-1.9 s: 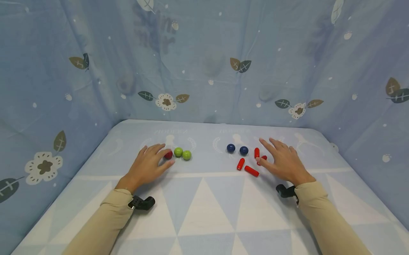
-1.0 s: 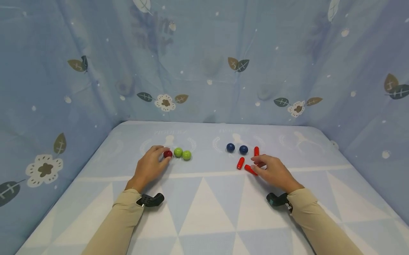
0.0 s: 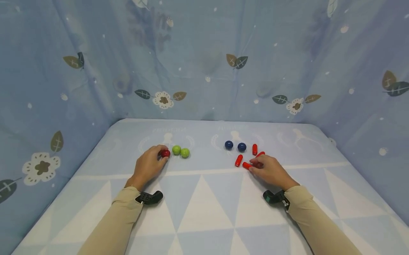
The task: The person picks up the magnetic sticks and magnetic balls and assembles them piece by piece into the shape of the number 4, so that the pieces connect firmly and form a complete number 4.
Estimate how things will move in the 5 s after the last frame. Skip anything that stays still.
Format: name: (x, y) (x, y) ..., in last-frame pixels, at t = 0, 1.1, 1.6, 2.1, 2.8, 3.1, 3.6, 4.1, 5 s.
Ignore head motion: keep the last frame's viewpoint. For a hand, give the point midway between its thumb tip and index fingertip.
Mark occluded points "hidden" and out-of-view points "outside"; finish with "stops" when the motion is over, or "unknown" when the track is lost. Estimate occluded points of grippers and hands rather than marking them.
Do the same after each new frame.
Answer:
red magnetic ball: (166, 154) (179, 158) (187, 159) (194, 162) (194, 165) (194, 165) (195, 165) (197, 167) (198, 169)
long red magnetic stick: (248, 166) (250, 166) (250, 163) (242, 160) (227, 162) (220, 162) (216, 164) (213, 167) (211, 169)
left hand: (165, 154) (178, 158) (186, 158) (193, 161) (193, 165) (194, 166) (196, 166) (198, 167) (199, 169)
right hand: (248, 166) (247, 167) (247, 165) (238, 162) (224, 163) (217, 164) (213, 166) (210, 169) (208, 170)

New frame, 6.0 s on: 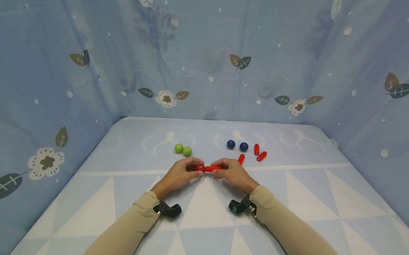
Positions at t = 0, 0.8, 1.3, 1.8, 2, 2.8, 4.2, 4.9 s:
right hand: (210, 170) (210, 169) (210, 170) (210, 170) (210, 170) (210, 170) (237, 148) (245, 138)

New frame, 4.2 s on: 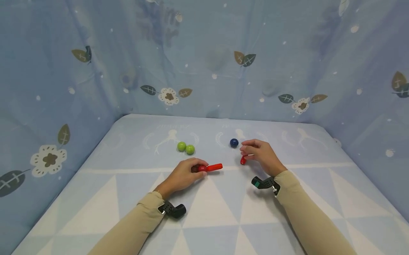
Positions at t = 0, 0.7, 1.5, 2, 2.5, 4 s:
right hand: (241, 146) (249, 137) (249, 138) (246, 143) stops

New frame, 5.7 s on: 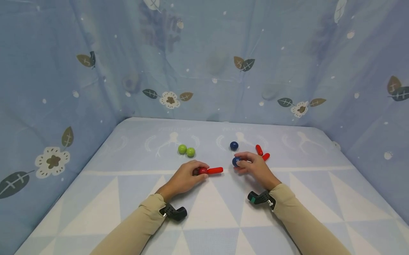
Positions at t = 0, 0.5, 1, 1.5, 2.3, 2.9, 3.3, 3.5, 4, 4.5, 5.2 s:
long red magnetic stick: (215, 171) (215, 170) (216, 171) (216, 171) (216, 171) (216, 170) (216, 170) (216, 169) (214, 164) (212, 161) (209, 159)
blue magnetic ball: (236, 161) (234, 164) (233, 165) (231, 167) (228, 168) (227, 167) (228, 166) (226, 164) (221, 157) (218, 154) (212, 151)
right hand: (235, 159) (232, 162) (229, 164) (227, 166) (225, 168) (225, 166) (226, 166) (225, 163) (221, 154) (218, 153) (212, 149)

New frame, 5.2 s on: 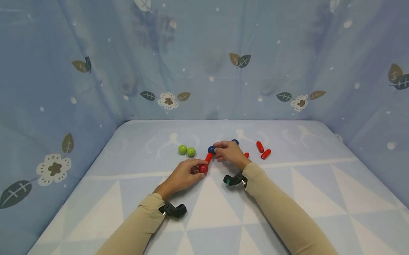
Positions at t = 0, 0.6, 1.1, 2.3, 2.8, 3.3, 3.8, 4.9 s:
short red magnetic stick: (247, 156) (247, 156) (247, 156) (247, 156) (247, 156) (247, 156) (242, 159) (239, 158)
right hand: (212, 148) (209, 147) (208, 148) (217, 146) (235, 146) (245, 147) (243, 156) (237, 161)

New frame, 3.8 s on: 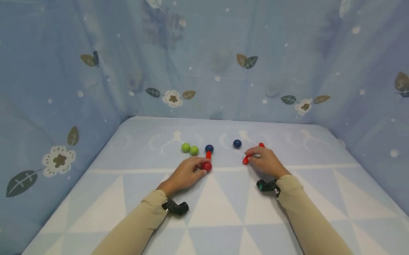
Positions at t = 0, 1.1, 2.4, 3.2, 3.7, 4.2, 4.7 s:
short red magnetic stick: (247, 159) (243, 158) (229, 164) (223, 167) (221, 167) stops
right hand: (246, 157) (239, 161) (226, 166) (220, 169) (218, 168) stops

